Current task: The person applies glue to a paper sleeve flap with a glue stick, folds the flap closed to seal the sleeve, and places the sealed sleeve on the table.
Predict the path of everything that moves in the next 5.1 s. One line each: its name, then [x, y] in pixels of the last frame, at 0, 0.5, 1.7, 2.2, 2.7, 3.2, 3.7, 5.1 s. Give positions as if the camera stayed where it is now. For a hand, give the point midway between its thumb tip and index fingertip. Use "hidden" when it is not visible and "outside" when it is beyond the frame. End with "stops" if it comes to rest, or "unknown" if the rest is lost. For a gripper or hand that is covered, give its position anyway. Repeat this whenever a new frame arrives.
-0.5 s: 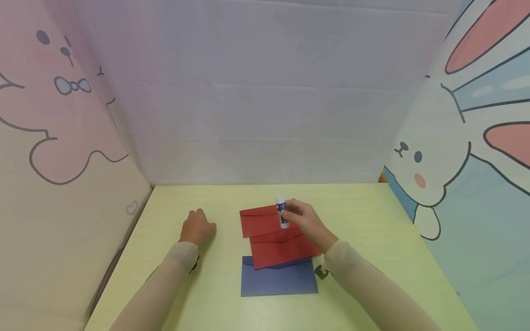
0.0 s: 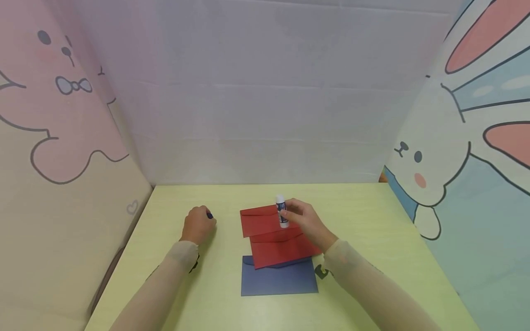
dark blue glue stick cap: [210, 215] [215, 207] [256, 195] [265, 200] [267, 204] [267, 208] [267, 210] [267, 212]
left hand: [209, 219] [216, 208] [258, 195] [268, 200] [269, 205] [269, 210] [269, 213] [270, 215]

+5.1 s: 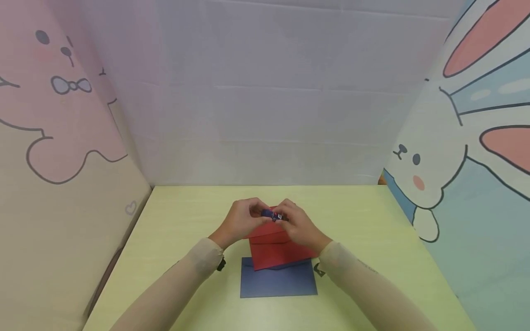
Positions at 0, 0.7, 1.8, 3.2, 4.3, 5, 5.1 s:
blue and white glue stick: [279, 217] [281, 211] [319, 209] [322, 217] stops
dark blue glue stick cap: [267, 213] [268, 209] [308, 209] [321, 221] [320, 222] [320, 222] [315, 218]
left hand: [270, 216] [270, 210] [242, 210] [241, 211] [243, 210] [239, 208] [238, 208]
right hand: [270, 218] [273, 213] [314, 210] [322, 221] [321, 219] stops

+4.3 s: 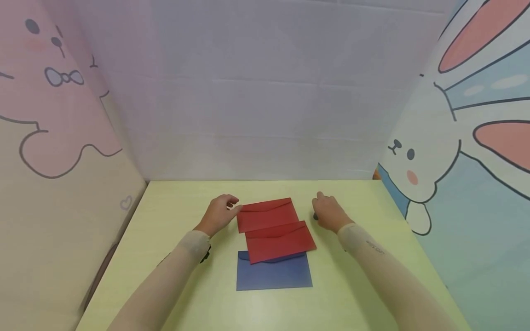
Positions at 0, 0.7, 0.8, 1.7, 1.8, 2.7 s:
dark blue glue stick cap: [316, 217] [316, 217] [311, 213] [304, 207] stops

